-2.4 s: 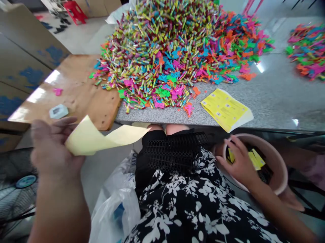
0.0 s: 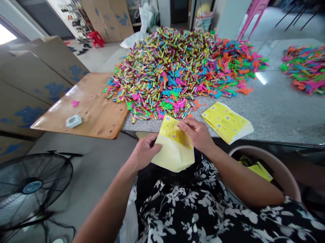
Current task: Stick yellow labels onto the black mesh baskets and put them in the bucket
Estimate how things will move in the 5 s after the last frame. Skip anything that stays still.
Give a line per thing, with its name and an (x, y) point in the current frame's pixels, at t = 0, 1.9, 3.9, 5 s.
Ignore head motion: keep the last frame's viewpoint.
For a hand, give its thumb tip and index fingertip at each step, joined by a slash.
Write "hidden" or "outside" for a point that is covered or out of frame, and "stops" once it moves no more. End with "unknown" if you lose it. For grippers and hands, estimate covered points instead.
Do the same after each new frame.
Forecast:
pale yellow label backing sheet: (174, 145) (138, 144) (146, 141) (146, 137)
left hand: (164, 146)/(168, 140) (151, 142)/(150, 143) (163, 145)/(161, 142) (164, 145)/(171, 138)
right hand: (177, 128)/(176, 130) (187, 139)/(184, 136) (184, 145)/(181, 143) (174, 149)/(175, 138)

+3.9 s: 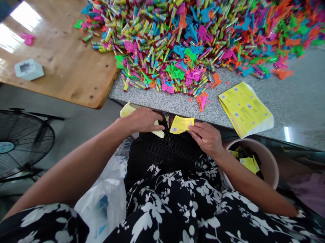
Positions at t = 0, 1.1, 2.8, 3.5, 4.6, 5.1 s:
pale yellow label backing sheet: (140, 119) (141, 113) (148, 123) (171, 136) (106, 119) hidden
yellow label sticker: hidden hidden (160, 108) hidden (205, 119) (185, 138)
black mesh basket: (173, 128) (180, 127) hidden hidden hidden hidden
left hand: (163, 127)/(160, 122) (163, 127)/(173, 120) (140, 100)/(144, 98) (177, 134)/(176, 129) (107, 111)/(118, 115) (156, 141)/(155, 129)
right hand: (191, 132)/(187, 129) (179, 136)/(181, 122) unknown

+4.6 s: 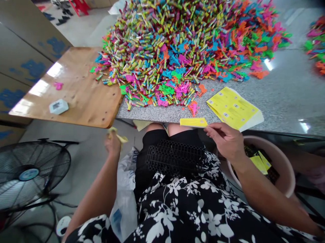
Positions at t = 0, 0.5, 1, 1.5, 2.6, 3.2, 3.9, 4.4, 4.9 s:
yellow label sticker: (193, 122) (180, 141) (178, 146) (178, 147) (178, 149) (179, 149) (180, 150) (260, 169) hidden
black mesh basket: (170, 150) (170, 148) (173, 151) (174, 152) (176, 154) (179, 153) (181, 154) (262, 170) hidden
left hand: (116, 128)/(125, 131) (157, 148)/(156, 138) (168, 162)/(164, 148) (168, 162)/(164, 150) (167, 157)/(165, 149) (166, 156)/(172, 151) (174, 161)/(176, 139) (182, 149)/(185, 133) (172, 144)/(170, 130)
right hand: (207, 129)/(206, 128) (193, 152)/(190, 150) (190, 159)/(186, 155) (190, 161)/(186, 157) (190, 162)/(186, 160) (186, 165)/(186, 156) (188, 164)/(189, 143) (250, 146)/(260, 137) (229, 117)/(226, 116)

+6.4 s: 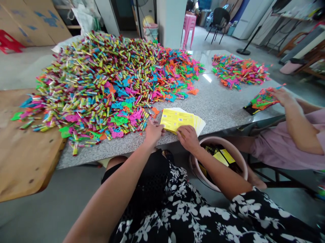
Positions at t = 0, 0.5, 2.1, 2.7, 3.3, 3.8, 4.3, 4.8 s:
full sheet of yellow labels: (177, 120) (170, 121) (145, 138) (142, 141) (139, 169) (149, 191) (132, 172) (134, 176)
left hand: (166, 124)/(161, 122) (157, 128)/(157, 134) (137, 133)/(128, 121) (128, 146)/(130, 144) (105, 159)/(147, 158) (114, 177)/(149, 161) (121, 169)/(124, 161) (124, 171)/(129, 164)
right hand: (177, 132)/(177, 129) (175, 132)/(172, 131) (158, 132)/(159, 114) (155, 141)/(156, 140) (146, 156)/(139, 147) (136, 159)/(127, 150) (133, 161)/(139, 154) (134, 165)/(138, 162)

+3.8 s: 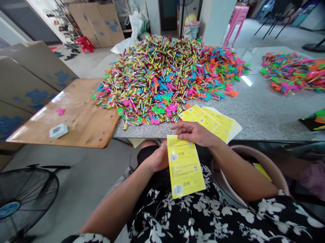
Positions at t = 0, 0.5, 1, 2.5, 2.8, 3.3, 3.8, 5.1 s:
full sheet of yellow labels: (185, 165) (168, 149) (169, 153) (105, 204) (123, 220) (133, 217) (139, 216) (140, 215)
yellow label sticker: hidden hidden hidden (165, 172) (162, 179) (165, 179) (165, 181) (168, 181)
black mesh basket: hidden hidden hidden (153, 178) (155, 185) (161, 184) (164, 183) (166, 179)
left hand: (165, 144)/(186, 143) (162, 143)/(162, 139) (164, 145)/(166, 142) (130, 173)/(120, 189) (152, 192)/(145, 193) (156, 191)/(154, 188) (156, 182)/(154, 184) (162, 179)/(155, 185)
right hand: (178, 137)/(170, 129) (172, 140)/(177, 136) (172, 144)/(174, 143) (175, 178)/(172, 177) (174, 187)/(173, 186) (176, 189)/(172, 187) (179, 194)/(173, 192) (178, 186)/(174, 186)

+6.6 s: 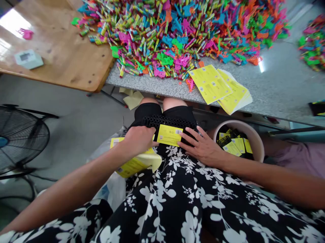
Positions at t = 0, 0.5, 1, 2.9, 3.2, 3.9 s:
full sheet of yellow labels: (136, 161) (149, 137) (162, 112) (143, 109) (156, 95) (109, 108)
yellow label sticker: (170, 135) (196, 122) hidden hidden hidden hidden
yellow label sticker: hidden hidden hidden hidden (150, 88) (179, 87)
black mesh basket: (171, 134) (201, 126) hidden hidden hidden hidden
right hand: (187, 153)/(179, 144) (199, 140)/(208, 120) (221, 130)/(222, 118) (197, 70)/(191, 78) (146, 105)/(156, 86) (179, 91)/(182, 100)

